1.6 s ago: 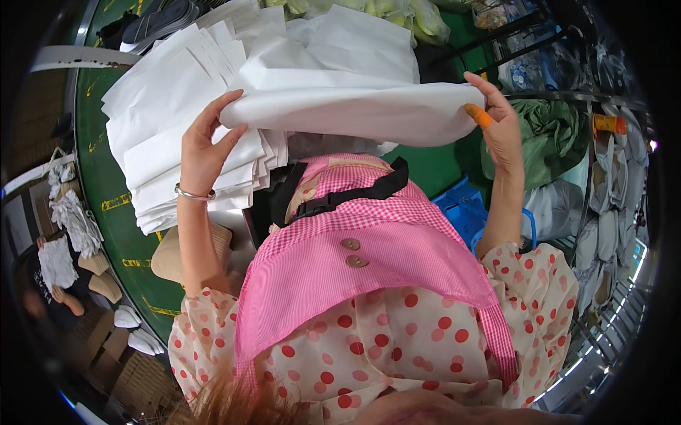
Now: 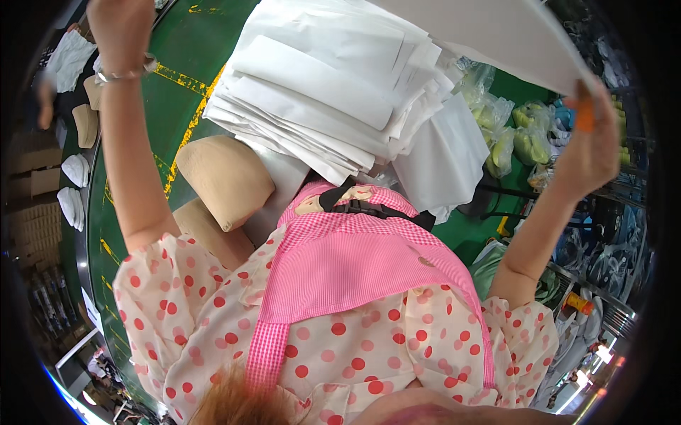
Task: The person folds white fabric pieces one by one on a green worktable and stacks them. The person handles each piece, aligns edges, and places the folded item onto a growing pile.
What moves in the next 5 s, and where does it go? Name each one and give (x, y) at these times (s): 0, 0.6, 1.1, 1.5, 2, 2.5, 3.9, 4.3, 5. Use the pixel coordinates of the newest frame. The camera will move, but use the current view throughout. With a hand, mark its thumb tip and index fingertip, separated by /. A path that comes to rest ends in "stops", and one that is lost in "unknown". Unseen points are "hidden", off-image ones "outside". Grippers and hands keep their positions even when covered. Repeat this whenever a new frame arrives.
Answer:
white fabric sheet: (490, 32) (333, 41) (349, 53) (326, 77) (298, 30) stops
right hand: (576, 94)/(585, 74) (423, 80)/(422, 68) (427, 81)/(428, 70) (394, 155)/(387, 146) (416, 150)/(409, 140) (461, 249)/(461, 246) (427, 182)/(429, 175) (423, 163)/(425, 156) (413, 154)/(413, 151)

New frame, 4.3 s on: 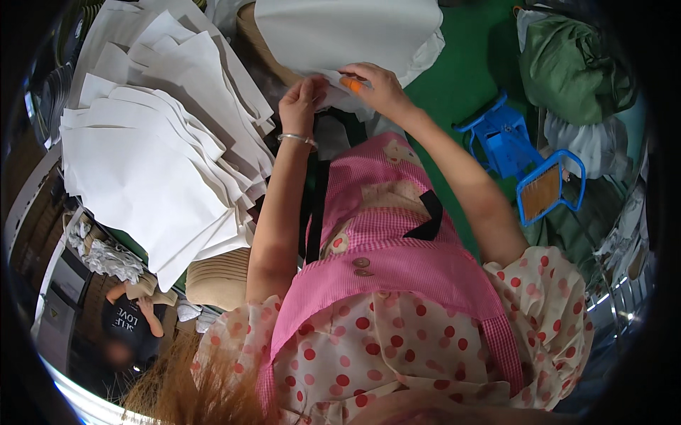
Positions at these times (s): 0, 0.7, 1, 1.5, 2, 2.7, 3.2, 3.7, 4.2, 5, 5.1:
white fabric sheet: (346, 34) (348, 39) (347, 38) (348, 42) (350, 44) (348, 44) (326, 1) (215, 77) (239, 155) (89, 230) (50, 277)
left hand: (311, 78)/(317, 79) (312, 86)/(312, 86) (304, 86)/(309, 88) (307, 82)/(309, 82) (300, 92)/(301, 90) (299, 76)/(295, 35) (192, 144)/(205, 134) (147, 179)/(156, 169) (198, 233)/(139, 212) unknown
right hand: (350, 83)/(345, 70) (331, 90)/(328, 83) (328, 82)/(324, 75) (332, 73)/(327, 69) (329, 76)/(320, 74) (341, 137)/(359, 131) (541, 19)/outside (401, 87)/(389, 72) (507, 144)/(538, 84) unknown

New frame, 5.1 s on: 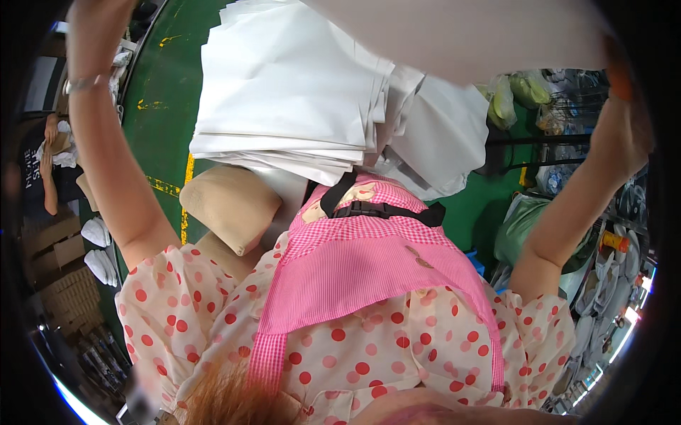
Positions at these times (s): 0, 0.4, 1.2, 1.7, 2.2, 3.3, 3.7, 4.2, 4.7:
white fabric sheet: (458, 32) (296, 59) (311, 59) stops
white fabric sheet: (445, 127) (445, 127) (445, 127) (445, 127) (479, 124) (530, 107) (582, 120) (508, 128) (535, 144)

